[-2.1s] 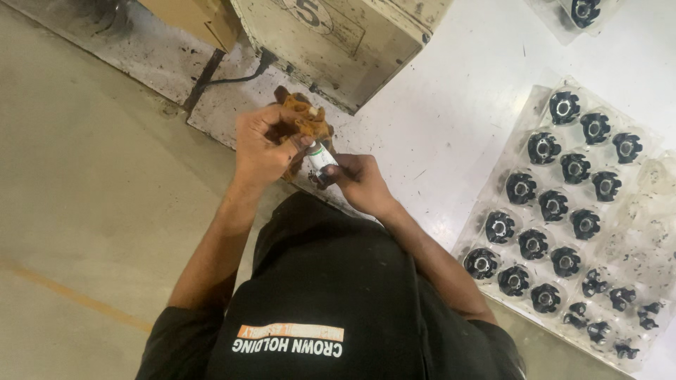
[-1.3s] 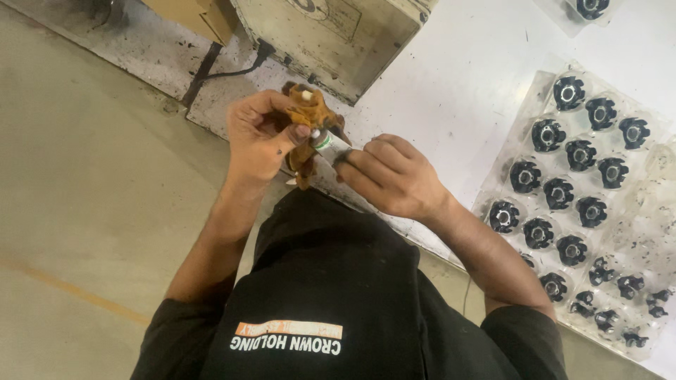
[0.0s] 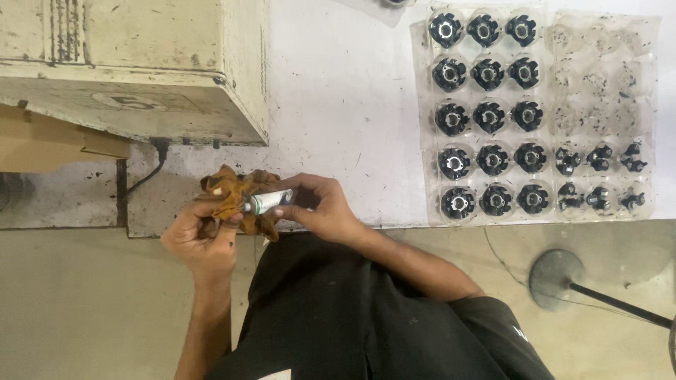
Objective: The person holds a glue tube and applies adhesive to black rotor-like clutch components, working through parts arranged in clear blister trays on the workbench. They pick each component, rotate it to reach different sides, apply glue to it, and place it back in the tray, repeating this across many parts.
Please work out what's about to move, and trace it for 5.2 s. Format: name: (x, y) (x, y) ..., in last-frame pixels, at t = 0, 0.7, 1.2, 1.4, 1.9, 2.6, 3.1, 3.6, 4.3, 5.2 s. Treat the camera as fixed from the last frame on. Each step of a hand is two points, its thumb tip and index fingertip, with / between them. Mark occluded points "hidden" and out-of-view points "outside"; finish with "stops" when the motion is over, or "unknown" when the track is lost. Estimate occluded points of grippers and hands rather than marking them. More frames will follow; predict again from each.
white and blue glue tube: (268, 201) (268, 207) (263, 211) (260, 212) (259, 215) (388, 216) (451, 218) (536, 197) (539, 207) (505, 256)
stained orange rag: (239, 198) (236, 210) (227, 201) (224, 208) (217, 209) (209, 192) (198, 198) (198, 198) hidden hidden
black spoked rotor component: (449, 74) (449, 74) (449, 74) (449, 74) (449, 74) (449, 74) (449, 74) (449, 74) hidden (510, 253)
left hand: (238, 207)/(226, 203) (235, 210)/(229, 206) (228, 221)/(221, 216) (219, 220)/(210, 217) (208, 225)/(204, 219) (231, 184)/(216, 158) (351, 175)/(352, 157) (439, 114)/(442, 98) unknown
right hand: (280, 208)/(274, 190) (287, 210)/(272, 202) (282, 213)/(268, 207) (267, 224)/(261, 203) (267, 223)/(260, 205) (397, 225)/(390, 204) (458, 230)/(453, 209) (546, 205)/(537, 191) (547, 218)/(545, 203) (503, 263)/(516, 254)

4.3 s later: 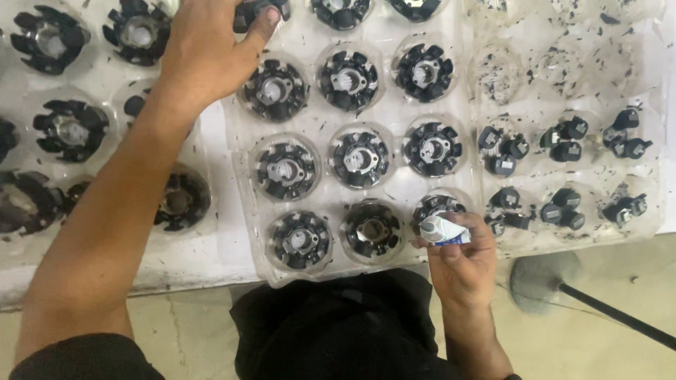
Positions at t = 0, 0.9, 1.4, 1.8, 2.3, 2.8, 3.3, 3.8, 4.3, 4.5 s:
white and blue glue tube: (444, 230) (379, 323) (376, 330) (377, 336) (376, 336) (380, 330) (382, 342) (378, 346) (375, 345) (384, 341)
black spoked rotor component: hidden (286, 373) outside (303, 364) (301, 356) (293, 326) (304, 308) (306, 308) (309, 300) (298, 294)
right hand: (454, 252)/(456, 221) (378, 332)/(395, 320) (376, 330)/(393, 333) (377, 334)/(395, 345) (381, 333)/(395, 346) (377, 335)/(401, 336) (372, 340)/(401, 354) (375, 345)/(391, 361) (376, 346)/(391, 359) (383, 342)/(406, 350)

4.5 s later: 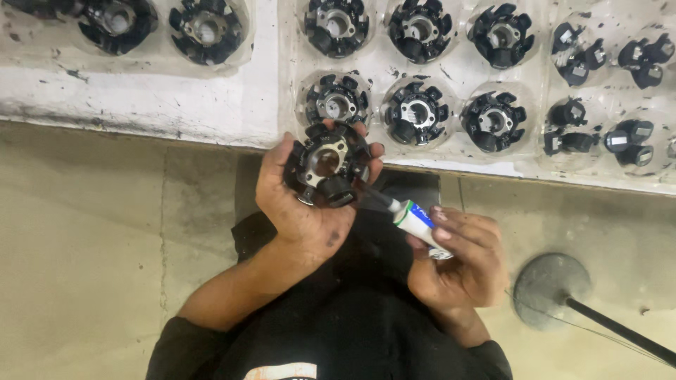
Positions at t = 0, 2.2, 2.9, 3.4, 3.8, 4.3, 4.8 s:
white and blue glue tube: (418, 225) (420, 214) (401, 212) (431, 244) (415, 246) (416, 244) (426, 237)
black spoked rotor component: (326, 164) outside outside hidden hidden hidden hidden
black spoked rotor component: hidden outside (327, 102) (365, 180) (360, 187) (364, 176) (348, 175)
left hand: (280, 133)/(331, 120) outside (273, 115)/(309, 38) (356, 207)/(374, 162) (362, 209)/(378, 172) (350, 191)/(372, 158) (298, 163)/(338, 133)
right hand: (416, 229)/(445, 233) (418, 225)/(439, 210) (402, 227)/(414, 207) (427, 244)/(452, 251) (416, 247)/(431, 260) (424, 244)/(428, 256) (428, 238)/(446, 248)

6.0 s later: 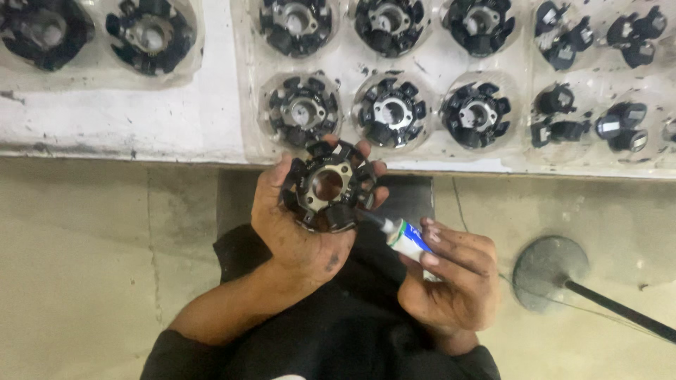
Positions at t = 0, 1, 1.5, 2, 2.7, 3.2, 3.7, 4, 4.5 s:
white and blue glue tube: (410, 243) (400, 205) (399, 211) (414, 189) (412, 226) (403, 236) (404, 237) (407, 239) (415, 232)
black spoked rotor component: hidden hidden hidden outside (322, 149) (332, 171) (336, 161) (321, 165) (335, 173)
right hand: (412, 248)/(435, 258) (400, 212)/(415, 203) (404, 216)/(419, 209) (416, 194)/(432, 189) (410, 227)/(436, 236) (413, 245)/(420, 251) (415, 243)/(417, 251) (412, 242)/(423, 254) (420, 238)/(433, 250)

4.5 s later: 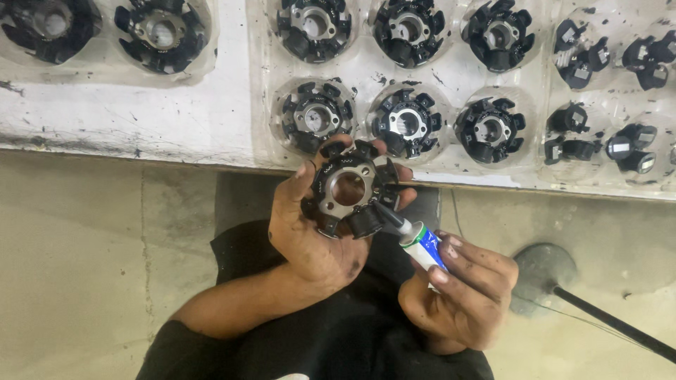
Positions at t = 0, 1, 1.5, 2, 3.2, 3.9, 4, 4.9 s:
white and blue glue tube: (425, 249) (396, 180) (368, 224) (373, 207) (408, 276) (406, 279) (406, 280) (414, 264)
black spoked rotor component: hidden hidden hidden hidden (323, 238) (324, 227) (324, 224) (331, 207)
right hand: (429, 255)/(444, 269) (390, 188)/(403, 194) (362, 240)/(375, 227) (364, 217)/(378, 219) (418, 280)/(424, 297) (418, 276)/(419, 301) (416, 276)/(419, 301) (424, 263)/(428, 284)

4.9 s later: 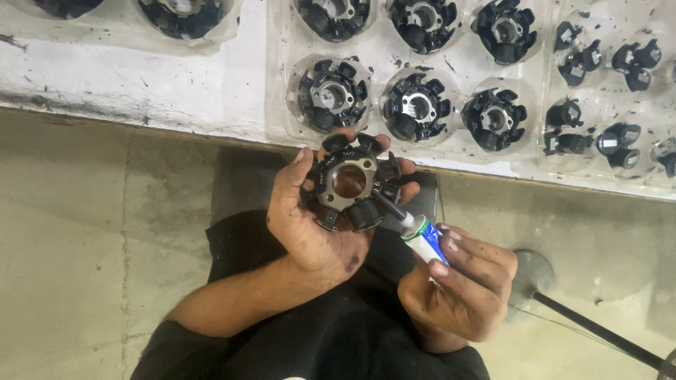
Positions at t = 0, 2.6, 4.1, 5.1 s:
white and blue glue tube: (426, 243) (394, 174) (402, 273) (425, 269)
black spoked rotor component: hidden outside (351, 214) (342, 205)
left hand: (297, 152)/(352, 133) outside (326, 229)/(368, 194) (285, 183)/(340, 158)
right hand: (435, 242)/(440, 261) (385, 187)/(400, 187) (400, 270)/(409, 291) (415, 264)/(439, 286)

